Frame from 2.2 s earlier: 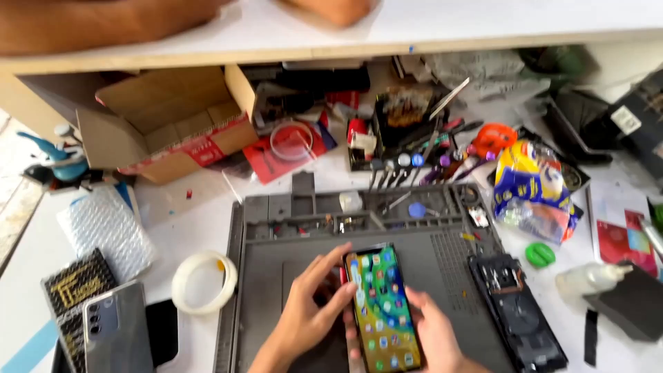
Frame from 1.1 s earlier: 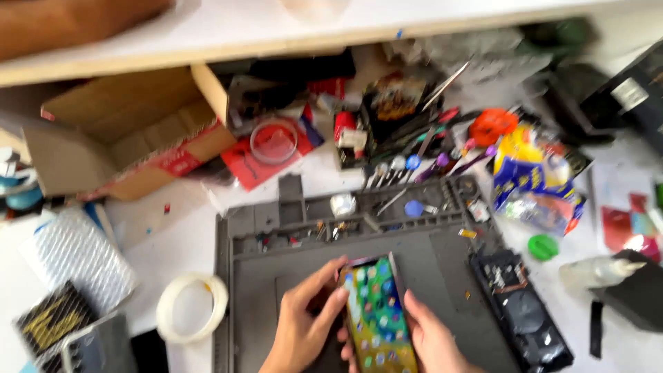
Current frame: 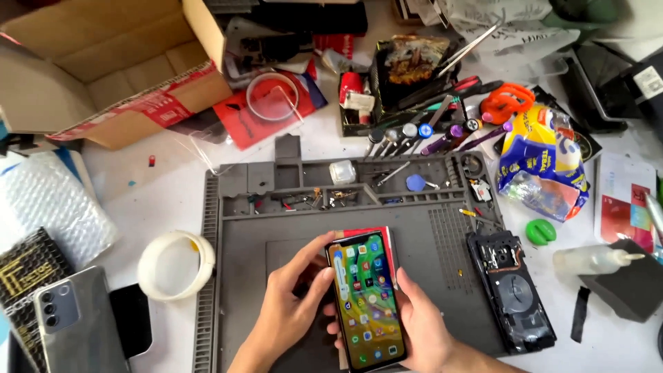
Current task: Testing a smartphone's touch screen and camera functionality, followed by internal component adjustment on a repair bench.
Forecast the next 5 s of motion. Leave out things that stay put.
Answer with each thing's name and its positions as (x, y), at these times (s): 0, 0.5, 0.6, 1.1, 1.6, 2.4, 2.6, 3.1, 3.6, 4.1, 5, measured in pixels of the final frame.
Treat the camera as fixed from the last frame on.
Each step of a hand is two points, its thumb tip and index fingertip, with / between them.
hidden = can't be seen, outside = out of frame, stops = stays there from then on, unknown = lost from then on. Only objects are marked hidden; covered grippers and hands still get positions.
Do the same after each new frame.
left hand: (329, 270)/(333, 238) (338, 269)/(343, 236) (341, 270)/(345, 235) (337, 270)/(341, 236) (339, 272)/(344, 236) (324, 257)/(338, 243) (336, 267)/(341, 240) (341, 284)/(343, 239) (328, 271)/(339, 240) (342, 274)/(342, 240) (353, 297)/(345, 237)

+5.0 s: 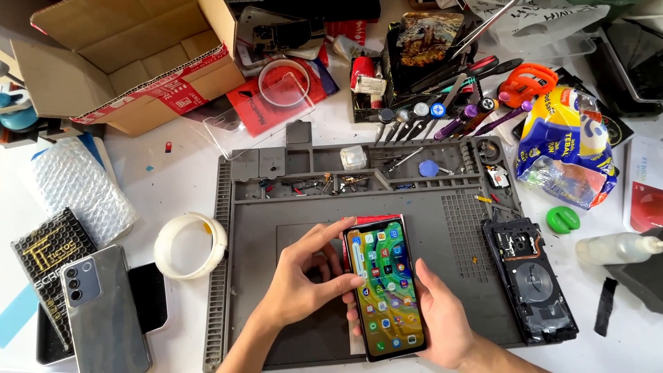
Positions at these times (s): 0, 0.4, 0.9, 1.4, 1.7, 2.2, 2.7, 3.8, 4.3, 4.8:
left hand: (362, 280)/(354, 221) (359, 269)/(356, 222) (355, 255)/(351, 217) (360, 280)/(356, 214) (361, 272)/(355, 215) (361, 278)/(356, 213) (352, 242)/(355, 222) (327, 225)/(349, 223) (320, 229)/(344, 211) (324, 235)/(344, 212)
right hand: (416, 259)/(353, 276) (417, 260)/(354, 275) (410, 251)/(348, 267) (414, 253)/(353, 276) (415, 253)/(354, 273) (413, 252)/(356, 270) (413, 253)/(352, 267) (413, 251)/(351, 264) (404, 283)/(350, 279) (381, 301)/(353, 274)

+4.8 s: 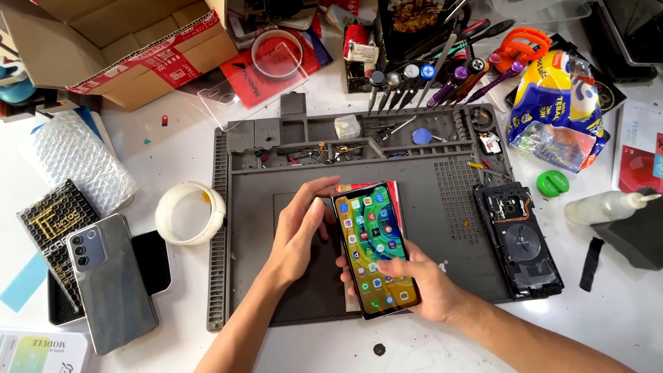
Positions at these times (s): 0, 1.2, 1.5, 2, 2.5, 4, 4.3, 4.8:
smartphone with colorful screen: (376, 250) (379, 248) (378, 250) (379, 250) (397, 265) (405, 269) stops
left hand: (319, 202)/(339, 182) (334, 209)/(347, 184) (327, 201)/(348, 187) (343, 222)/(347, 191) (370, 323)/(368, 193) (386, 298)/(386, 224) (354, 297)/(383, 225) (384, 307)/(391, 224)
right hand: (376, 265)/(349, 243) (394, 245)/(349, 246) (397, 242)/(348, 246) (402, 238)/(348, 241) (410, 213)/(363, 251) (405, 237)/(387, 277) (403, 238)/(380, 275) (405, 237)/(381, 269)

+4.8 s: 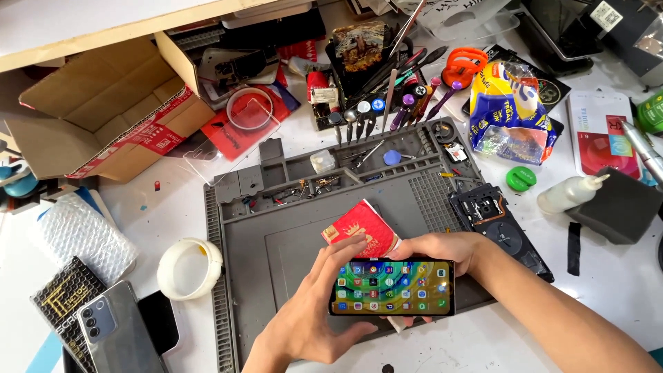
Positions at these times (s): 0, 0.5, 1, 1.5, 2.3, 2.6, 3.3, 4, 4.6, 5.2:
smartphone with colorful screen: (392, 287) (396, 270) (396, 257) (394, 258) (391, 261) (389, 252) (390, 276) stops
left hand: (374, 327)/(367, 247) (367, 319)/(340, 226) (346, 270)/(329, 246) (339, 267)/(333, 237) (338, 268)/(332, 235) (335, 257)/(328, 238) (382, 317)/(338, 219) (379, 316)/(336, 217) (361, 301)/(344, 228) (369, 300)/(350, 228)
right hand: (390, 255)/(376, 290) (404, 240)/(372, 272) (408, 228)/(373, 263) (404, 229)/(371, 266) (401, 233)/(367, 268) (400, 226)/(366, 257) (395, 245)/(380, 271) (395, 246)/(380, 277) (393, 247)/(376, 285) (392, 245)/(375, 279)

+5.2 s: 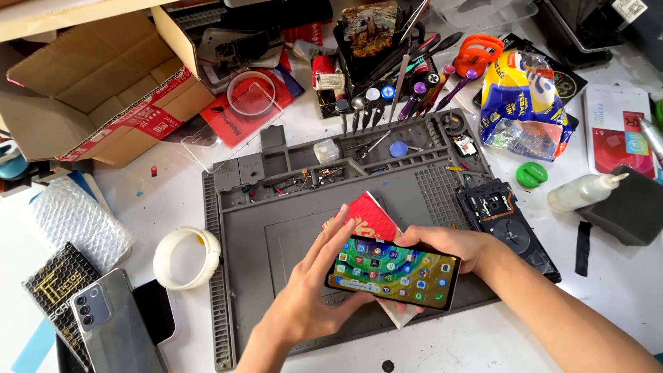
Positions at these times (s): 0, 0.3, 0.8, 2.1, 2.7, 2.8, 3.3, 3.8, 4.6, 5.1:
smartphone with colorful screen: (392, 271) (394, 271) (391, 274) (390, 272) (391, 277) (395, 279) (391, 286) (383, 267) (367, 266) (368, 264)
left hand: (373, 296)/(355, 222) (378, 298)/(352, 218) (353, 306)/(345, 220) (360, 296)/(346, 219) (352, 300)/(359, 233) (350, 303)/(366, 241) (357, 299)/(368, 252) (362, 308)/(337, 233) (525, 369)/(518, 319) (510, 348)/(511, 330)
right hand: (397, 240)/(377, 273) (400, 239)/(382, 273) (394, 243)/(377, 282) (392, 240)/(375, 284) (398, 246)/(379, 270) (397, 250)/(379, 275) (392, 258)/(370, 275) (392, 237)/(376, 265) (369, 237)/(352, 275) (377, 238)/(348, 273)

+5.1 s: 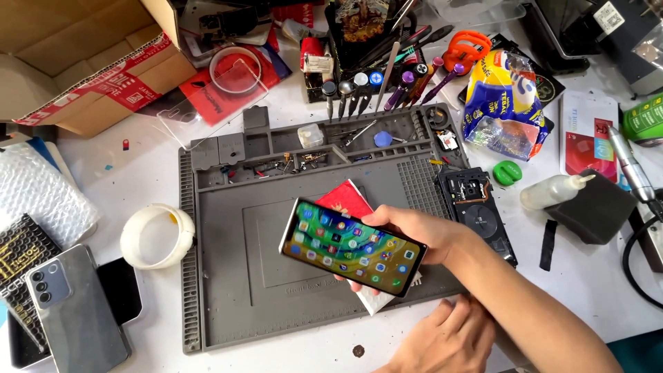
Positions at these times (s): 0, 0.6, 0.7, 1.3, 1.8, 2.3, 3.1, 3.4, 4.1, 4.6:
smartphone with colorful screen: (352, 248) (348, 219) (349, 219) (364, 220) (368, 217) (367, 215) stops
left hand: (482, 333)/(483, 316) (376, 284)/(384, 274) (369, 278)/(378, 264) (375, 281)/(315, 210) (372, 276)/(332, 216) (370, 275)/(332, 215) (373, 270)/(332, 214) (373, 270)/(336, 215) (367, 251)/(349, 218) (360, 233)/(355, 206)
right hand: (363, 222)/(331, 256) (373, 199)/(321, 209) (375, 200)/(333, 213) (396, 205)/(335, 214) (399, 201)/(340, 220) (398, 200)/(339, 214) (394, 197)/(341, 209) (394, 197)/(340, 212) (388, 197)/(338, 214) (391, 199)/(348, 227)

